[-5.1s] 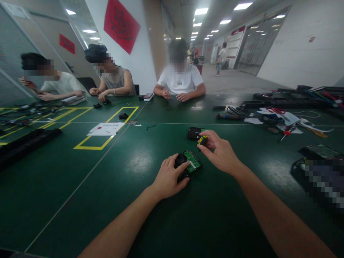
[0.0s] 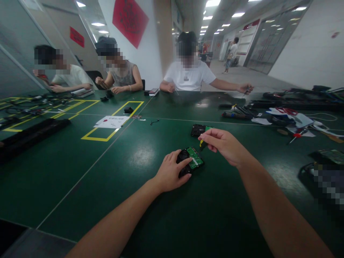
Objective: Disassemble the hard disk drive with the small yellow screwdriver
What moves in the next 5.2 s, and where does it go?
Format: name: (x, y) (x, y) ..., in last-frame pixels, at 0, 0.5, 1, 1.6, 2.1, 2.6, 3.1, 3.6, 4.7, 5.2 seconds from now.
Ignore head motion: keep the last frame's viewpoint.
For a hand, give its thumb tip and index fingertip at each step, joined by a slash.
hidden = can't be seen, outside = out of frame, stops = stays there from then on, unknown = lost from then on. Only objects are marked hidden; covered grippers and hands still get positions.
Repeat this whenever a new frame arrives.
small yellow and black screwdriver: (203, 144) (205, 144) (200, 143) (204, 139) (206, 141) (207, 138) (205, 140) (207, 138) (207, 141) (204, 140)
right hand: (200, 135)/(200, 139) (203, 132)/(199, 137) (201, 136)/(195, 137) (203, 131)/(202, 134) (205, 131)/(205, 136) (208, 129)/(202, 132) (205, 130)/(202, 132) (207, 128)/(202, 131) (206, 133)/(202, 133) (202, 133)/(202, 133)

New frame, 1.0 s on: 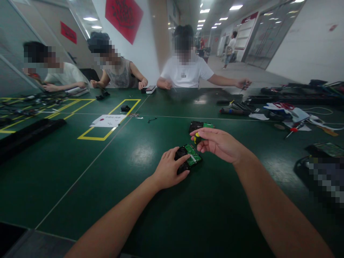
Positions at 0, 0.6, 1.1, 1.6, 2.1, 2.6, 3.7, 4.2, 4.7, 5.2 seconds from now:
small yellow and black screwdriver: (197, 140) (201, 136) stops
right hand: (198, 133)/(192, 134) (200, 128)/(199, 131) (202, 127)/(202, 133) (204, 126)/(199, 129) (202, 127)/(199, 129) (204, 125)/(199, 128) (203, 130)/(199, 130) (199, 129)/(199, 130) (202, 127)/(200, 130) (203, 125)/(199, 131)

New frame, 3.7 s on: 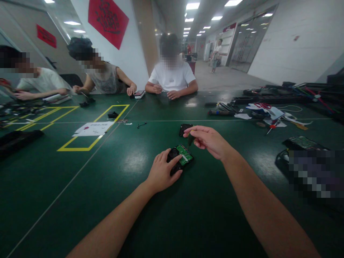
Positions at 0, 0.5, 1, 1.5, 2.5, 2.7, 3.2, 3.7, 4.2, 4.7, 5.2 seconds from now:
right hand: (189, 132)/(186, 132) (185, 132)/(186, 132) (188, 130)/(188, 132) (189, 127)/(186, 133) (189, 130)/(186, 134) (190, 129)/(186, 133) (187, 132)/(192, 136) (187, 131)/(185, 137) (187, 131)/(189, 134) (189, 130)/(185, 129) (189, 129)/(186, 132)

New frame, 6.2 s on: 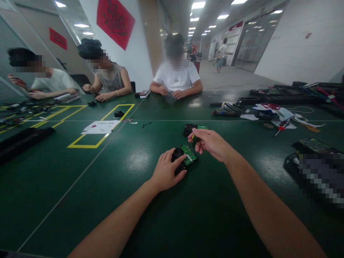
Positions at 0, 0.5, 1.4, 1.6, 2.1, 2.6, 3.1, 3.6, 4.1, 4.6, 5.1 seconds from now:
right hand: (192, 129)/(189, 137) (193, 131)/(197, 136) (193, 129)/(189, 134) (192, 130)/(194, 136) (195, 131)/(190, 134) (193, 129)/(190, 132) (193, 129)/(193, 134) (192, 131)/(189, 135) (193, 131)/(195, 137) (194, 130)/(189, 132) (193, 131)/(191, 133)

